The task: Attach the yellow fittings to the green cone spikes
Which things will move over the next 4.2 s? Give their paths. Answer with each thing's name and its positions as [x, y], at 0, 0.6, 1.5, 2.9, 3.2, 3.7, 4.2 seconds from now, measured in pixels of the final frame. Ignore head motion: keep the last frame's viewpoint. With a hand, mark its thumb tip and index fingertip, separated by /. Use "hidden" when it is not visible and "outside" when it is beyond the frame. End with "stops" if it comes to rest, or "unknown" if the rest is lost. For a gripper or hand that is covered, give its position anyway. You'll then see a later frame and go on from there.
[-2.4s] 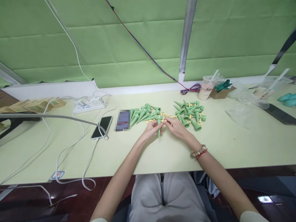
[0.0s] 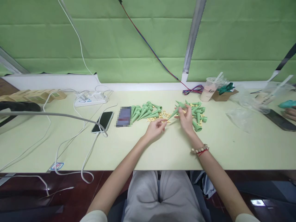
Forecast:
green cone spike: [176, 112] [197, 106] hidden hidden hidden hidden hidden
small yellow fitting: [182, 111] [199, 110] hidden hidden hidden hidden hidden
left hand: [167, 123]/[168, 122] [163, 120]/[166, 119] [144, 117]/[142, 110] unknown
right hand: [180, 108]/[182, 105] [196, 107]/[200, 104] [183, 113]/[179, 111] [171, 119]/[168, 119] [166, 124]/[163, 124] [168, 122]/[164, 119] [169, 121]/[166, 115]

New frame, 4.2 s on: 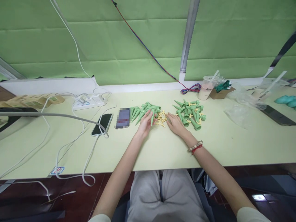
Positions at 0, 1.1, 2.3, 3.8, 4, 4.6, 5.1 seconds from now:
green cone spike: [153, 116] [158, 119] [158, 117] [160, 120] [159, 120] [159, 114] [161, 116]
left hand: [153, 112]/[151, 109] [159, 117]/[154, 111] [162, 118]/[161, 117] [164, 120]/[163, 123] [164, 120]/[162, 123] [163, 117]/[161, 122] [164, 120]/[162, 123]
right hand: [168, 121]/[164, 115] [167, 121]/[165, 119] [166, 115]/[164, 114] [164, 119]/[163, 122] [164, 118]/[163, 123] [163, 117]/[162, 121] [164, 117]/[167, 126]

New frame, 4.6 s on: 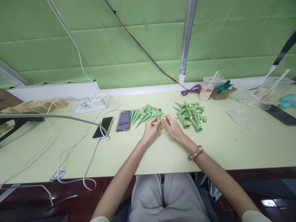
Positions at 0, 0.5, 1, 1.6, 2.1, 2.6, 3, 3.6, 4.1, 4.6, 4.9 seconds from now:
right hand: [162, 119]/[162, 123] [164, 119]/[167, 128] [163, 117]/[164, 125] [164, 120]/[161, 120] [164, 119]/[165, 126] [162, 119]/[163, 119] [165, 118]/[167, 126] [165, 114]/[166, 125] [166, 119]/[168, 124] [167, 116]/[165, 123] [165, 116]/[164, 121]

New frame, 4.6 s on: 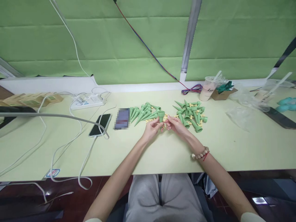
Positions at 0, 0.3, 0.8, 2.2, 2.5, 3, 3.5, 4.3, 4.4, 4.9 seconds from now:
right hand: [168, 115]/[166, 123] [166, 115]/[164, 120] [167, 119]/[165, 120] [167, 117]/[168, 126] [168, 115]/[166, 125] [165, 118]/[164, 115] [165, 121]/[165, 120] [166, 118]/[166, 126] [165, 116]/[167, 126] [167, 114]/[167, 126]

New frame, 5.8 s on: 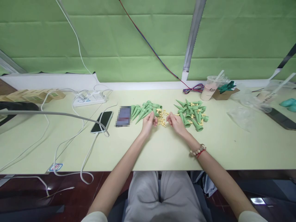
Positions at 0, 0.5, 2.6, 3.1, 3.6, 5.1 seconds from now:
green cone spike: [155, 113] [158, 117] [154, 115] [156, 112] [156, 111] [161, 114]
left hand: [156, 111]/[156, 119] [160, 113]/[160, 117] [161, 115]/[158, 113] [159, 112]/[157, 118] [160, 113]/[156, 118] [164, 116]/[162, 121]
right hand: [169, 112]/[167, 122] [165, 123]/[161, 121] [165, 115]/[165, 116] [165, 116]/[165, 114] [165, 116]/[166, 114] [170, 111]/[166, 121]

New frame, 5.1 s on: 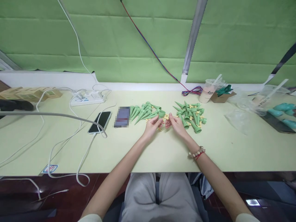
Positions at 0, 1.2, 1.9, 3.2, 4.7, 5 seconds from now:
left hand: [164, 118]/[162, 123] [163, 120]/[160, 122] [165, 121]/[158, 124] [165, 122]/[156, 125] [166, 120]/[163, 122] [166, 121]/[165, 122]
right hand: [170, 113]/[165, 122] [164, 118]/[164, 118] [165, 117]/[164, 121] [165, 118]/[166, 122] [164, 117]/[162, 115] [165, 116]/[164, 113]

